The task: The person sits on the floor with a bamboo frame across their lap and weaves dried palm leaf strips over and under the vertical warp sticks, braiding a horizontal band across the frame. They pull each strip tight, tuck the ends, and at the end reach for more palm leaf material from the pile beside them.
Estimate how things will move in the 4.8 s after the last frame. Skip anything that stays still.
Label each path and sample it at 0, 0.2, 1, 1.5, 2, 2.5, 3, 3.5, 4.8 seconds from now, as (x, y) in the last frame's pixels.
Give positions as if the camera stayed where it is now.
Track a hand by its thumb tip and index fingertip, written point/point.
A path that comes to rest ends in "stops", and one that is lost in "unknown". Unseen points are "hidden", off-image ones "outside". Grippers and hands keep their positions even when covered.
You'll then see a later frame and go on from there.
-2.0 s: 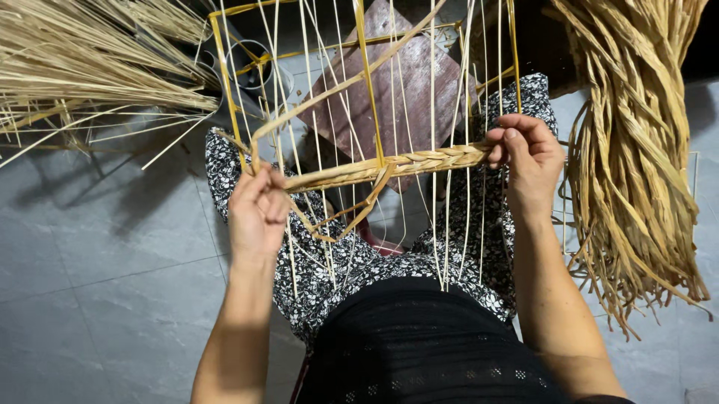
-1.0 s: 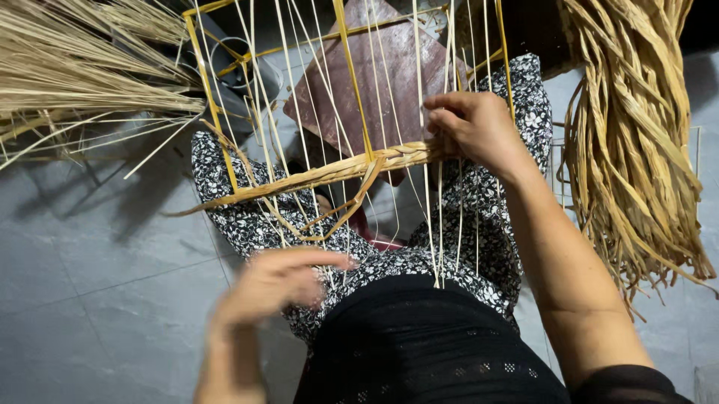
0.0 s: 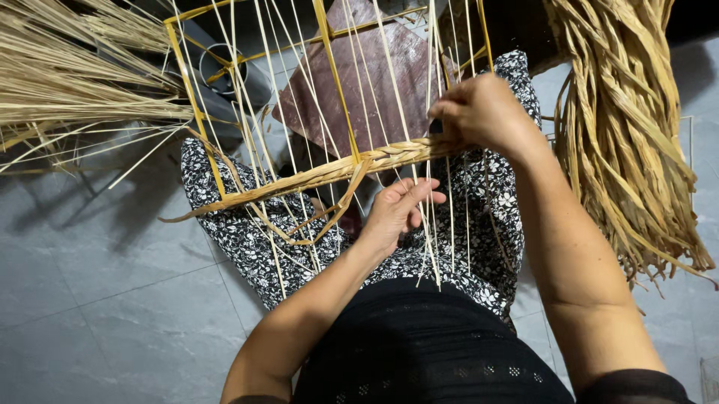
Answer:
dried palm leaf strip: (258, 193) (258, 193) (258, 193) (258, 193) (258, 193) (258, 193) (258, 193) (244, 197) hidden
left hand: (426, 185)/(436, 186) (428, 184)/(436, 187) (449, 193)/(457, 196) (459, 200)/(466, 199) (468, 198)/(469, 203) (408, 258)/(408, 244) (369, 182)/(350, 176) (336, 177)/(336, 163) (171, 55)/(228, 80)
right hand: (434, 108)/(434, 108) (425, 118)/(430, 112) (439, 112)/(441, 113) (461, 102)/(466, 102) (476, 93)/(480, 93) (456, 117)/(449, 119) (377, 138)/(371, 136) (359, 175)/(345, 155) (353, 141)/(356, 146)

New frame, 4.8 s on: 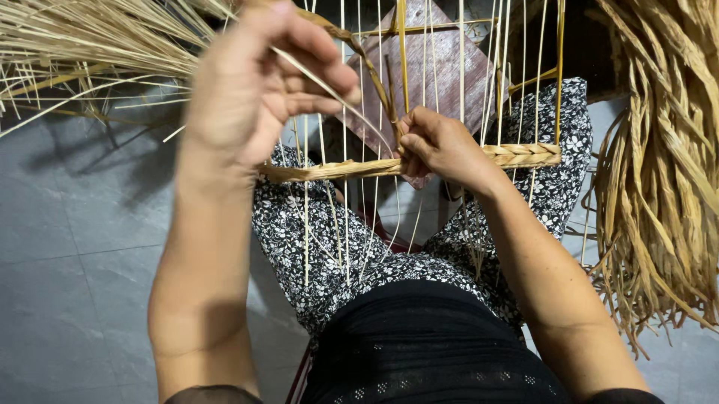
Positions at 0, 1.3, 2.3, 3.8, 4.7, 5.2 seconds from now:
left hand: (276, 13)/(321, 49) (369, 161)/(360, 154) (342, 135)/(337, 130) (318, 166)/(303, 164) (323, 134)/(312, 125) (356, 131)/(365, 134)
right hand: (403, 136)/(404, 142) (393, 152)/(392, 151) (372, 152)/(378, 149) (375, 138)/(380, 142) (360, 149)/(363, 146) (365, 141)/(370, 138)

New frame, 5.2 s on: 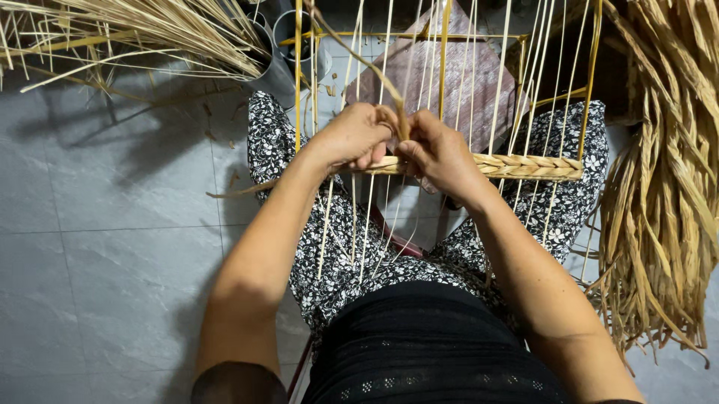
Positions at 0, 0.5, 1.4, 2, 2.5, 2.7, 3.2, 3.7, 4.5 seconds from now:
long dried palm leaf strip: hidden hidden hidden (697, 135) (627, 158) (545, 169) (350, 155) (327, 151) (304, 147)
left hand: (389, 132)/(397, 136) (357, 131)/(360, 105) (291, 166)/(288, 156) (244, 147)/(235, 130) (440, 185)/(446, 150) (498, 176)/(505, 140) (94, 88)/(128, 87) (72, 127)/(53, 110) (385, 153)/(381, 149)
right hand: (400, 143)/(405, 141) (392, 149)/(392, 149) (468, 125)/(464, 116) (677, 138)/(682, 137) (666, 186)/(668, 187) (630, 200)/(634, 202) (606, 207)/(608, 201) (511, 159)/(505, 151) (414, 151)/(414, 153)

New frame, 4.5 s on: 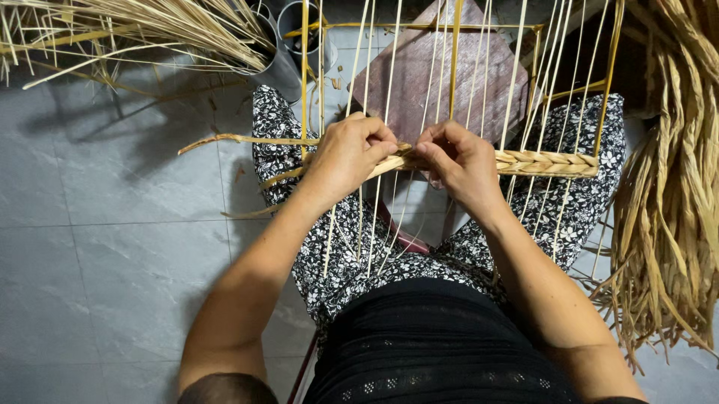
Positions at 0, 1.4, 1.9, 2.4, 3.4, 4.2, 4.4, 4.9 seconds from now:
yellow weaving frame with warp sticks and braided band: (453, 85) (452, 80) (453, 78) (452, 77) (451, 74) stops
long dried palm leaf strip: (309, 141) (298, 144) (284, 78) (247, 55) (196, 171) (289, 153) (285, 137) (321, 57)
left hand: (393, 148)/(388, 144) (369, 157)/(367, 150) (369, 129)/(378, 138) (360, 74)/(372, 88) (310, 156)/(303, 150) (354, 147)/(347, 134) (346, 131)/(338, 127) (350, 127)/(363, 131)
right hand: (422, 146)/(422, 147) (392, 145)/(388, 133) (384, 137)/(393, 133) (394, 126)/(393, 129) (382, 129)/(384, 130) (380, 136)/(371, 124) (366, 145)/(361, 133) (367, 131)/(371, 128)

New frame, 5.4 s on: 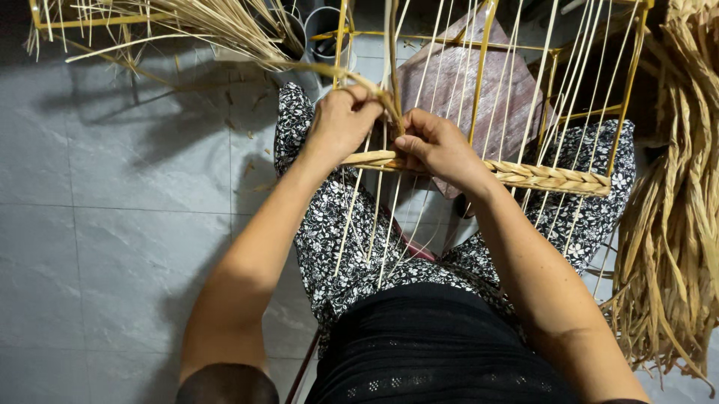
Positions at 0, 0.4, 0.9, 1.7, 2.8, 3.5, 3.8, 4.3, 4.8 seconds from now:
long dried palm leaf strip: (343, 74) (337, 63) (283, 71) (320, 157) (266, 70) (293, 41) (293, 64) (246, 157) (233, 149)
left hand: (383, 95)/(385, 99) (338, 64)/(363, 82) (229, 76)/outside (339, 158)/(339, 150) (356, 122)/(357, 123) (308, 55)/(334, 71) (355, 107)/(350, 70) (318, 162)/(305, 164) (348, 172)/(341, 151)
right hand: (397, 140)/(400, 141) (393, 137)/(396, 140) (388, 139)/(388, 143) (388, 135)/(391, 135) (369, 140)/(371, 140) (377, 127)/(376, 132) (370, 135)/(363, 134) (368, 130)/(373, 131) (376, 102)/(378, 104)

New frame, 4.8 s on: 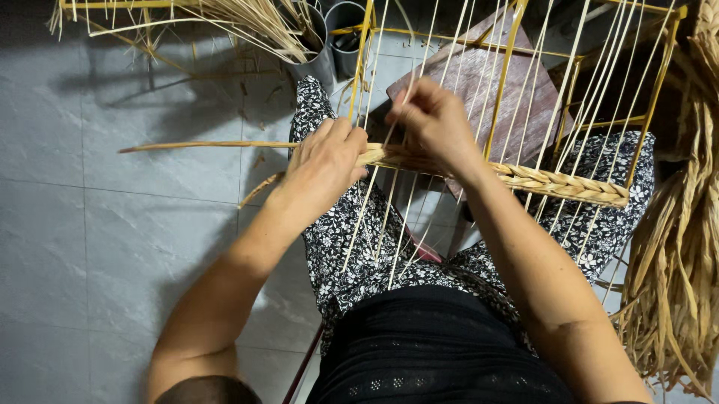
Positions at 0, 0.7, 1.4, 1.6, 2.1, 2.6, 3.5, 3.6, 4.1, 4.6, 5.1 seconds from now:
long dried palm leaf strip: (253, 144) (299, 131) (329, 75) (319, 42) (296, 92) (260, 142) (275, 145) (268, 141) (245, 173) (311, 64) (346, 22)
left hand: (364, 172)/(358, 151) (349, 143)/(345, 134) (362, 84)/(367, 97) (324, 72)/(358, 93) (347, 139)/(334, 112) (301, 153)/(305, 148) (343, 163)/(333, 149) (340, 155)/(331, 146) (332, 156)/(326, 147) (330, 131)/(321, 127) (335, 61)/(341, 7)
right hand: (396, 104)/(397, 106) (367, 149)/(365, 125) (379, 126)/(382, 123) (375, 126)/(374, 126) (366, 137)/(361, 134) (372, 117)/(374, 118) (363, 136)/(351, 124) (360, 138)/(350, 124) (364, 131)/(348, 122) (360, 131)/(366, 129) (373, 123)/(375, 119)

